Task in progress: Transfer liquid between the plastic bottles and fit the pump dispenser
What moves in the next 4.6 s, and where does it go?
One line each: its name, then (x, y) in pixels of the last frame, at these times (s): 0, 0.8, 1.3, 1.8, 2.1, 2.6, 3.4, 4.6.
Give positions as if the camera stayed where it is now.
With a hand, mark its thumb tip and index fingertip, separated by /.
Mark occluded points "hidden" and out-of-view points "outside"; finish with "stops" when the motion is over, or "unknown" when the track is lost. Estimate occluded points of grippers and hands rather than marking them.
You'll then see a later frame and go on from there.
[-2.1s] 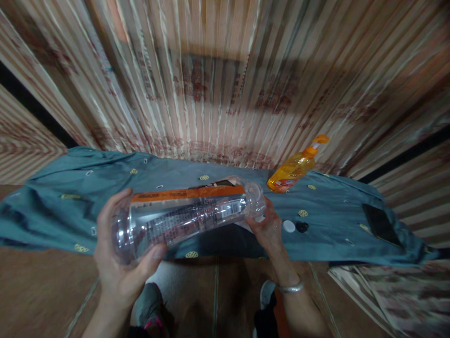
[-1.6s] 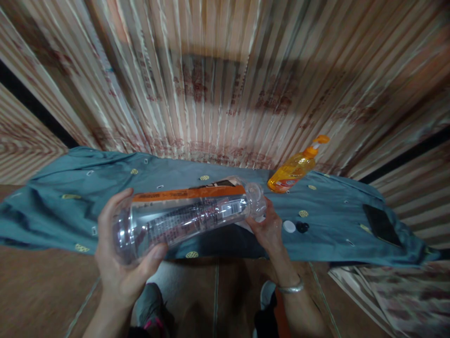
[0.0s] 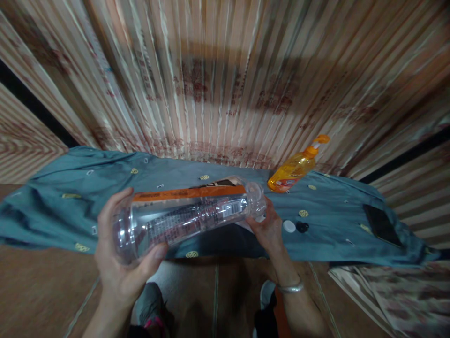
large clear plastic bottle with orange label: (180, 218) (180, 217) (185, 215) (189, 213) (190, 212) (190, 207) (188, 210) (185, 211)
left hand: (163, 238)/(126, 187) (167, 239)/(128, 187) (170, 236)/(134, 189) (173, 234)/(136, 189) (172, 230)/(137, 187) (171, 228)/(137, 182) (170, 231)/(135, 183) (168, 230)/(133, 185)

